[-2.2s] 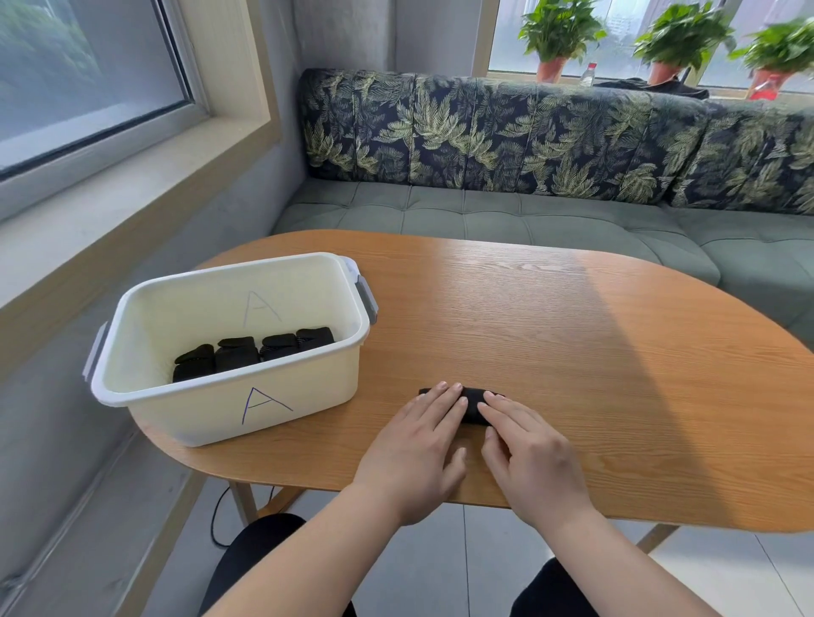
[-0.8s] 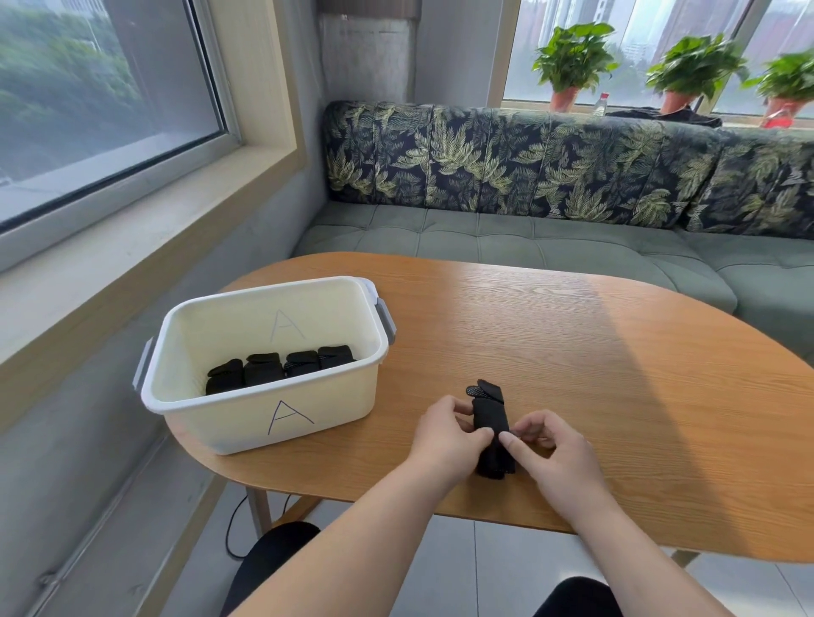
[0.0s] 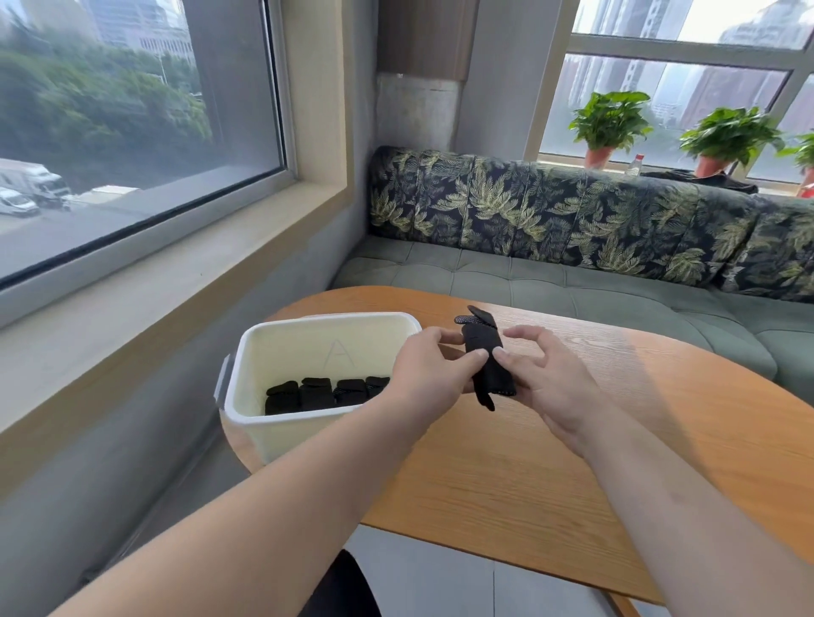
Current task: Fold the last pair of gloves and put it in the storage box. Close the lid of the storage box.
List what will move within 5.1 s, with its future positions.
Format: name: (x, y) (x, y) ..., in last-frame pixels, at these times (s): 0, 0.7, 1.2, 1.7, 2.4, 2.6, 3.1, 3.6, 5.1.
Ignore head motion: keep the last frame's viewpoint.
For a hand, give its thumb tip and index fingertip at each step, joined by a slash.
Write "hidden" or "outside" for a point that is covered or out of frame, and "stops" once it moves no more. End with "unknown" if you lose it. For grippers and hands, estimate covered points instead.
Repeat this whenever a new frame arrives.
folded pair of black gloves: (486, 356) (363, 370) (341, 388) (338, 394) (343, 392) (351, 391) (351, 391) (433, 394) hidden
white storage box marked A: (320, 388) (320, 388) (320, 388) (320, 388) (320, 388) (320, 388) (342, 401) (430, 401) (511, 387)
left hand: (481, 353)/(469, 342) (312, 353)/(316, 341) (313, 368)/(312, 362) (308, 375)/(311, 371) (298, 362)/(313, 355) (291, 351)/(307, 341) (327, 363)/(301, 335) (413, 365)/(391, 339) (385, 333)/(381, 314)
right hand: (497, 352)/(503, 335) (361, 357)/(364, 352) (349, 389)/(351, 376) (356, 402)/(353, 387) (357, 371)/(345, 371) (368, 343)/(356, 327) (380, 366)/(395, 331) (469, 373)/(479, 340) (449, 329)/(447, 312)

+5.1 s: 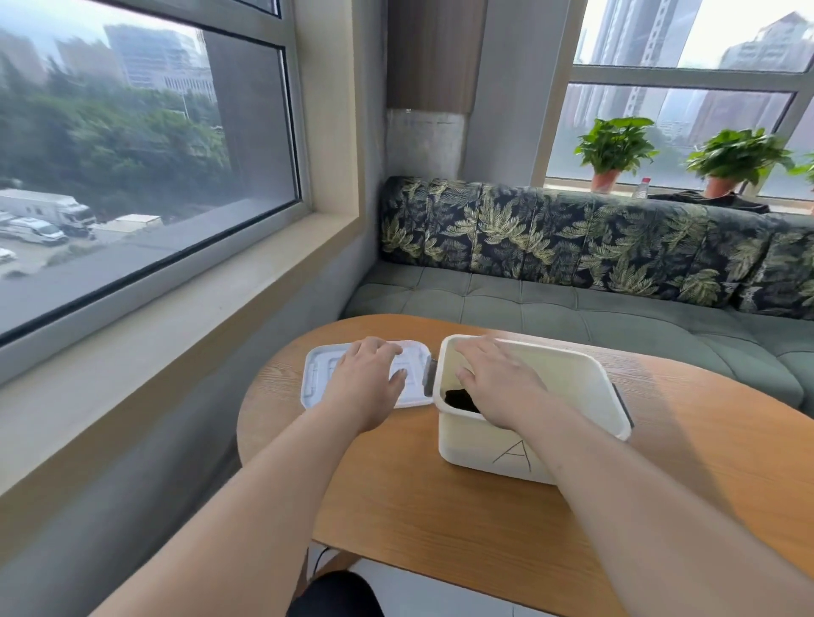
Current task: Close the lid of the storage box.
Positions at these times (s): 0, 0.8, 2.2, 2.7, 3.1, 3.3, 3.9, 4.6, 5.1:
white box lid with gray handle: (366, 373) (366, 373) (310, 386) (415, 363) (491, 349) (514, 355) (521, 373) (522, 380) (523, 380)
left hand: (400, 367)/(396, 347) (338, 426)/(338, 394) (272, 331)/(256, 296) (346, 295)/(339, 299) (408, 316)/(407, 331) (433, 335)/(416, 322) (445, 363)/(438, 374) (455, 365)/(438, 349) (455, 365)/(446, 362)
right hand: (462, 363)/(461, 346) (372, 423)/(372, 389) (349, 359)/(338, 333) (458, 308)/(454, 282) (578, 340)/(585, 311) (601, 371)/(608, 340) (614, 401)/(595, 394) (607, 399)/(587, 381) (608, 402)/(588, 379)

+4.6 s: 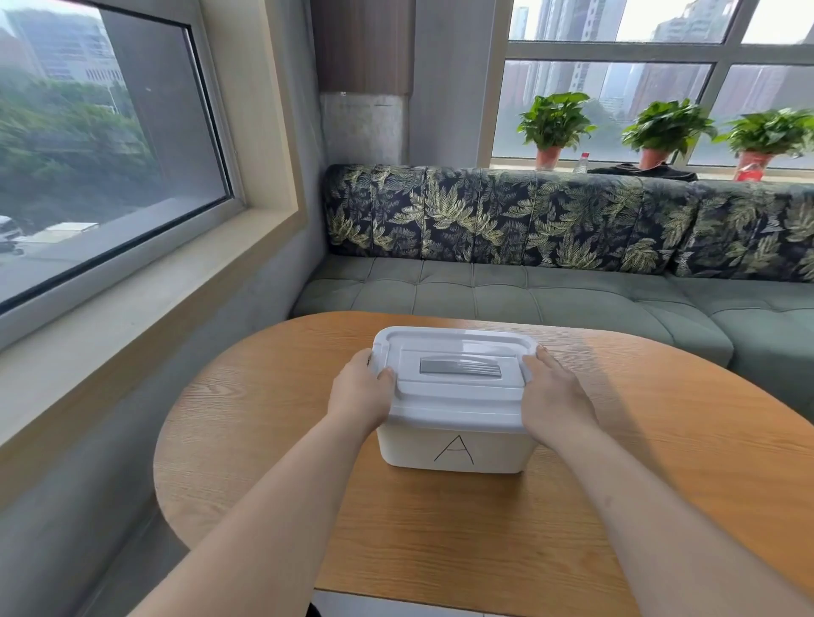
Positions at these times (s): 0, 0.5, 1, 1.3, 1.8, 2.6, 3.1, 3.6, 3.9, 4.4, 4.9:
white storage box marked A: (454, 434) (454, 434) (454, 434) (454, 434) (454, 434) (455, 448) (377, 458) (319, 457) (279, 459) (280, 438) (276, 434)
white box lid with gray handle: (458, 371) (458, 372) (460, 371) (461, 372) (460, 372) (455, 377) (378, 385) (317, 381) (290, 371) (283, 360) (280, 355)
left hand: (386, 364)/(369, 349) (385, 365)/(375, 362) (387, 365)/(381, 347) (386, 364)/(381, 348) (386, 362)/(381, 347) (388, 377)/(376, 367) (365, 397)/(363, 352) (316, 392)/(314, 360) (296, 378)/(283, 354) (291, 360)/(269, 346) (282, 347)/(260, 335)
right hand: (541, 383)/(522, 365) (541, 386)/(523, 364) (544, 379)/(561, 349) (542, 377)/(574, 371) (544, 378)/(552, 369) (511, 363)/(532, 363) (426, 360)/(449, 337) (359, 346)/(380, 334) (336, 340)/(345, 335) (320, 335)/(326, 318) (325, 324)/(329, 321)

